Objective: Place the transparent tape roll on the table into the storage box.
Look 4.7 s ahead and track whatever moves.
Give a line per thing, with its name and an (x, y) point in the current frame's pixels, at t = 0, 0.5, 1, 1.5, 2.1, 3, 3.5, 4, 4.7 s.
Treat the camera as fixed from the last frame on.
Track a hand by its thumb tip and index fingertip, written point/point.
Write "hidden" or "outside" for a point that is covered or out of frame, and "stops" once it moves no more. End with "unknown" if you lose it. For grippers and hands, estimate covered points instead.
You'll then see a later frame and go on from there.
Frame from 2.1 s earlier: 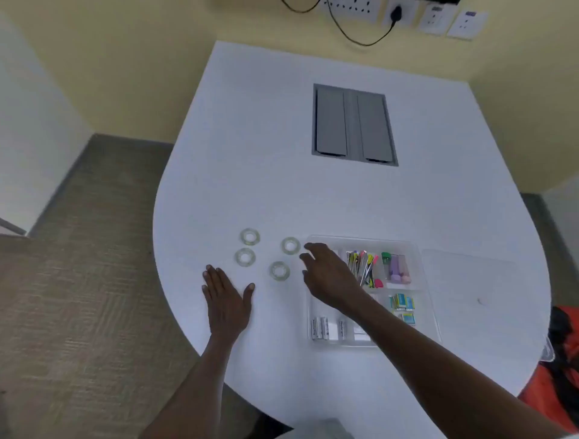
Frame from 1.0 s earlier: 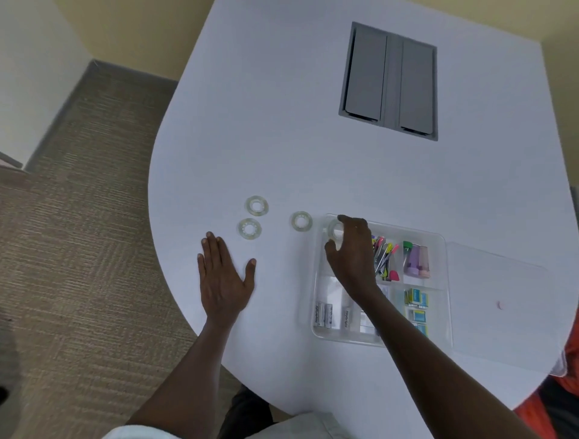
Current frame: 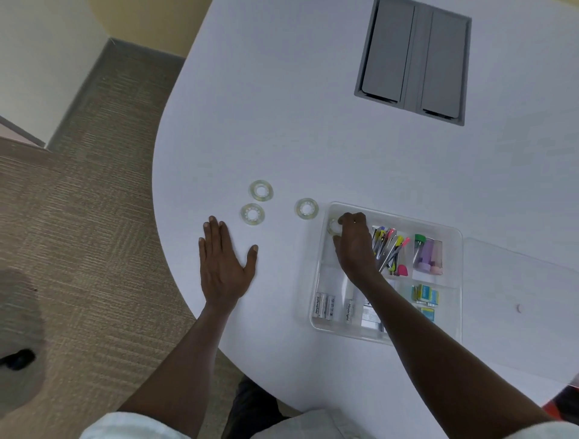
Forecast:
transparent tape roll: (307, 208) (307, 208) (302, 211) (338, 209) (337, 248) (332, 253) stops
transparent tape roll: (252, 214) (252, 214) (252, 214) (252, 214) (252, 214) (252, 214) (252, 214) (251, 213) (264, 222)
right hand: (345, 243)/(342, 229) (324, 215)/(322, 201) (315, 224)/(314, 213) (330, 217)/(344, 195) (333, 256)/(346, 242) (346, 232)/(345, 226) (274, 229)/(272, 214) (253, 226)/(255, 206) (265, 236)/(268, 219)

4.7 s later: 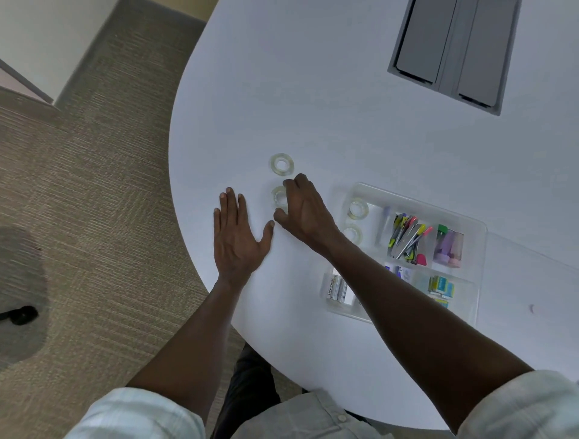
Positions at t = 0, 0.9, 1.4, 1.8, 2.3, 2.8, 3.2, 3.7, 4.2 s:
transparent tape roll: (283, 197) (364, 211) (359, 208) stops
transparent tape roll: (281, 165) (281, 165) (281, 165) (281, 165) (281, 165) (281, 165) (278, 162) (282, 186) (366, 205)
right hand: (283, 212)/(289, 194) (361, 221)/(374, 205) (354, 221)/(367, 203) (354, 219)/(368, 199) (351, 221)/(369, 198) (315, 187)/(319, 164) (297, 187)/(274, 161) (293, 194)/(282, 179) (361, 222)/(364, 190)

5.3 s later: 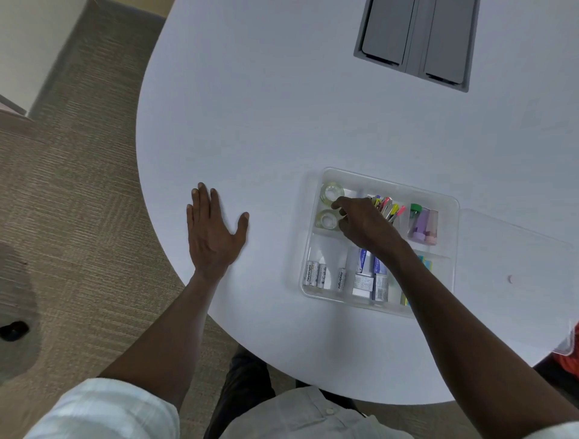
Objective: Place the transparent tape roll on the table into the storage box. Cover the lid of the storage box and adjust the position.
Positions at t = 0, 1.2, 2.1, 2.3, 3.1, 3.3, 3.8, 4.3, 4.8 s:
clear plastic lid: (509, 279) (509, 279) (509, 279) (509, 279) (511, 280) (511, 280) (553, 265) outside (467, 128)
left hand: (243, 213)/(207, 191) (243, 215)/(209, 192) (326, 219)/(299, 180) (360, 238)/(331, 191) (412, 262)/(375, 207) (405, 257)/(369, 203) (410, 234)/(389, 191) (433, 207)/(411, 172) (348, 158)/(356, 178)
right hand: (346, 221)/(336, 205) (342, 220)/(341, 220) (422, 239)/(411, 242) (462, 261)/(453, 259) (462, 292)/(461, 293) (466, 288)/(463, 289) (553, 264)/(546, 263) outside outside

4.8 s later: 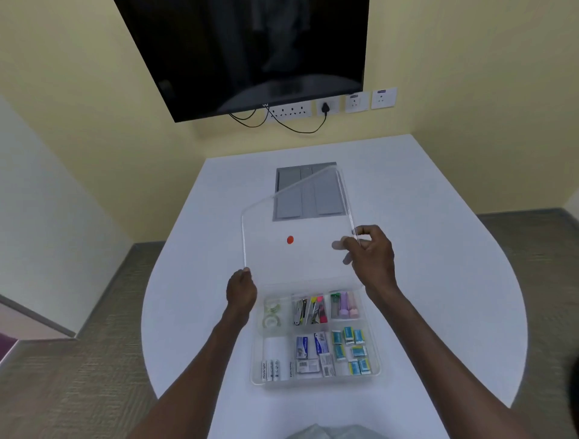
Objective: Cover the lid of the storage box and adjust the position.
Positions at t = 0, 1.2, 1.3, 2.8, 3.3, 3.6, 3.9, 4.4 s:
clear plastic lid: (296, 237) (311, 324) stops
left hand: (245, 273)/(254, 282) (249, 351)/(254, 353) (248, 351)/(251, 343) (265, 386)/(247, 334) (269, 384)/(250, 317) (274, 388)/(244, 323) (272, 385)/(245, 319) (305, 311)/(280, 280)
right hand: (348, 237)/(354, 234) (372, 329)/(371, 333) (371, 328)/(373, 325) (368, 374)/(376, 323) (371, 343)/(365, 304) (370, 343)/(363, 300) (363, 360)/(364, 306) (322, 293)/(337, 272)

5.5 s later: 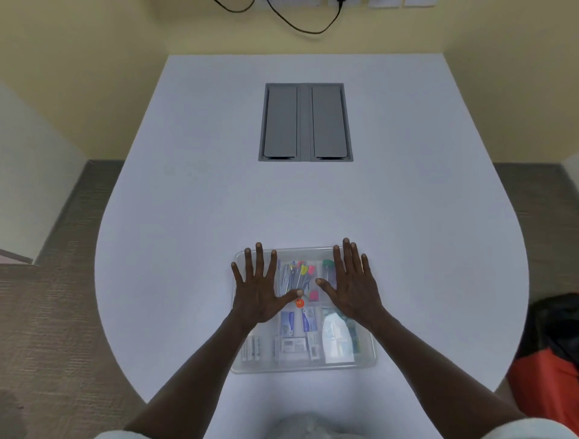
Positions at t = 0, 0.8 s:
left hand: (300, 290)/(272, 252) (284, 323)/(253, 289)
right hand: (321, 279)/(341, 248) (333, 323)/(357, 290)

